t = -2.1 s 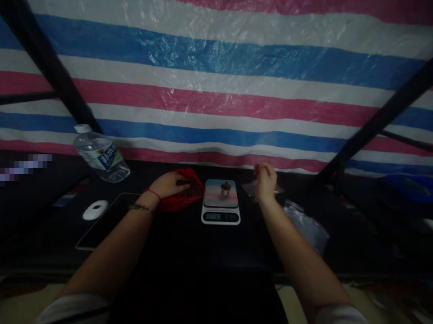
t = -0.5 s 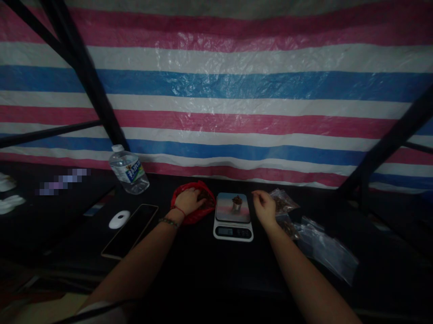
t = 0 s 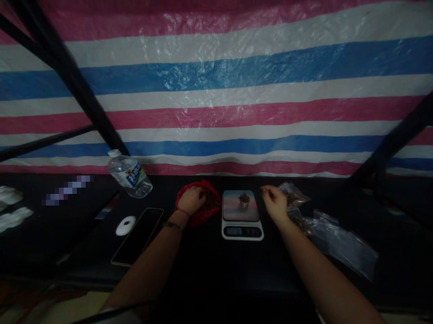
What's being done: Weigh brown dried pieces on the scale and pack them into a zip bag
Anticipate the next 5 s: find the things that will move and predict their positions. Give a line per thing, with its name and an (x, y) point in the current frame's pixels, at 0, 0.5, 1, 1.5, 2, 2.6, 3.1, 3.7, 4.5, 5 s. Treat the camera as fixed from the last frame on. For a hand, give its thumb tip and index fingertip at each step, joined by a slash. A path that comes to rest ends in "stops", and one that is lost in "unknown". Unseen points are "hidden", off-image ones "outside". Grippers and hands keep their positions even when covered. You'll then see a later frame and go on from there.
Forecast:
stack of small empty zip bags: (322, 228) (322, 228) (322, 228) (322, 228) (322, 228) (322, 228) (322, 228) (322, 228) (324, 233) (325, 237)
larger clear zip bags: (353, 252) (353, 252) (353, 252) (353, 252) (353, 252) (353, 252) (353, 252) (353, 252) (326, 244) (358, 256)
handful of brown dried pieces: hidden hidden hidden hidden (212, 198) (236, 199) (233, 203) stops
left hand: (205, 195)/(204, 194) (202, 207)/(203, 201) (199, 207)/(201, 203) (198, 206)/(201, 204) (216, 203)/(217, 201) (239, 207)/(238, 201) (205, 191)/(205, 190) (203, 208)/(201, 202) (209, 200)/(211, 198) (213, 202)/(214, 201)
right hand: (265, 191)/(261, 190) (264, 192)/(260, 191) (265, 193)/(260, 191) (263, 193)/(258, 192) (262, 193)/(257, 192) (262, 192)/(256, 191) (252, 197)/(248, 194) (258, 193)/(254, 194) (291, 214)/(299, 215) (334, 240)/(325, 230)

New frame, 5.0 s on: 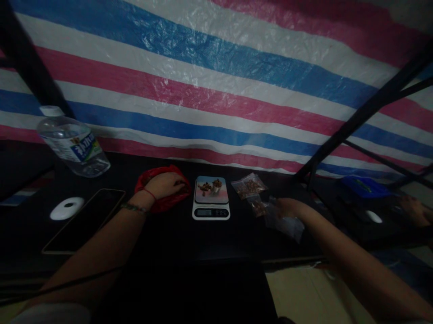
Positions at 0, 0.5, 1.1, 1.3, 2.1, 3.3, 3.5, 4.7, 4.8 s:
stack of small empty zip bags: (273, 216) (273, 208) (271, 208) (271, 208) hidden hidden (282, 189) (250, 185) (249, 189)
larger clear zip bags: (291, 228) (302, 239) (302, 239) (302, 239) hidden hidden hidden hidden hidden
right hand: (278, 218)/(273, 211) (282, 192)/(280, 191) (278, 196)/(280, 190) (294, 223)/(294, 212) unknown

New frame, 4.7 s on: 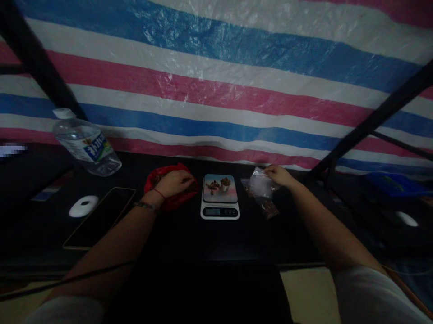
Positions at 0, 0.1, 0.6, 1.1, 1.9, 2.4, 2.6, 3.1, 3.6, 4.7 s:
small clear zip bag: hidden (261, 173) (231, 155) (194, 175) (194, 182) (194, 180) (195, 180) (194, 180) (195, 196) (205, 184)
left hand: (194, 181)/(195, 182) (194, 181)/(195, 182) (191, 170)/(192, 158) (189, 173)/(188, 162) (188, 179)/(188, 167) (188, 176)/(187, 170) (187, 175)/(186, 169) (179, 168)/(178, 161) (198, 205)/(203, 186) (209, 192)/(207, 174)
right hand: (265, 172)/(263, 174) (267, 168)/(264, 170) (237, 160)/(240, 159) (201, 181)/(207, 175) (205, 185)/(210, 179) (204, 185)/(203, 182) (206, 184)/(202, 182) (201, 189)/(200, 176) (199, 193)/(198, 191) (220, 188)/(222, 173)

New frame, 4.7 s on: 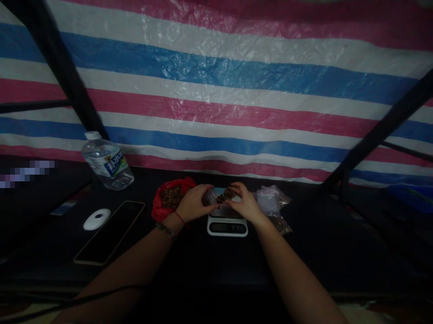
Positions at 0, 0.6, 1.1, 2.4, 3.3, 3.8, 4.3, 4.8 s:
small clear plastic cup: (230, 193) (228, 195) (237, 186) (229, 197) (227, 197) (227, 197) (216, 197) (231, 193)
small clear zip bag: (212, 197) (214, 199) (207, 195) (204, 198) (203, 200) (203, 197) stops
handful of brown dried pieces: (221, 200) (221, 200) (221, 200) (218, 199) (216, 200) (216, 200) (208, 198) hidden
left hand: (217, 206)/(214, 188) (220, 210)/(217, 193) (212, 202)/(212, 187) (208, 207)/(209, 190) (206, 212)/(212, 196) (207, 205)/(212, 194) (208, 205)/(212, 195) (208, 202)/(211, 189)
right hand: (228, 201)/(229, 186) (223, 203)/(223, 190) (236, 191)/(238, 178) (231, 201)/(224, 192) (228, 201)/(222, 193) (228, 201)/(221, 193) (217, 199)/(210, 192) (233, 194)/(227, 187)

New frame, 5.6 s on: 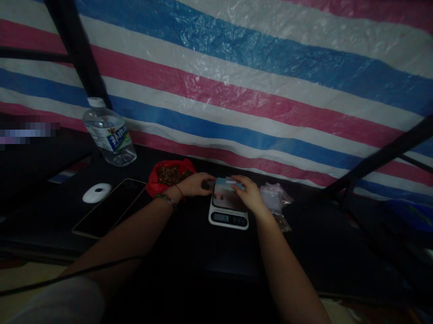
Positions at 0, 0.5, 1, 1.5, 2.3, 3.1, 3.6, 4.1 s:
small clear plastic cup: (231, 184) (224, 193) (240, 181) (235, 188) hidden hidden hidden hidden
small clear zip bag: (208, 184) (206, 190) (206, 189) (202, 180) (223, 199) (227, 192) (227, 196) (226, 196)
handful of brown dried pieces: hidden hidden hidden hidden (221, 210) (227, 200) stops
left hand: (212, 193)/(217, 181) (209, 201)/(214, 191) (211, 199)/(215, 189) (208, 184)/(208, 174) (221, 187)/(230, 187) (227, 195)/(227, 191) (222, 187)/(222, 186) (221, 184)/(220, 187)
right hand: (234, 186)/(230, 177) (226, 197)/(223, 188) (239, 188)/(239, 174) (232, 191)/(235, 179) (234, 192)/(234, 194) (234, 187)/(233, 188) stops

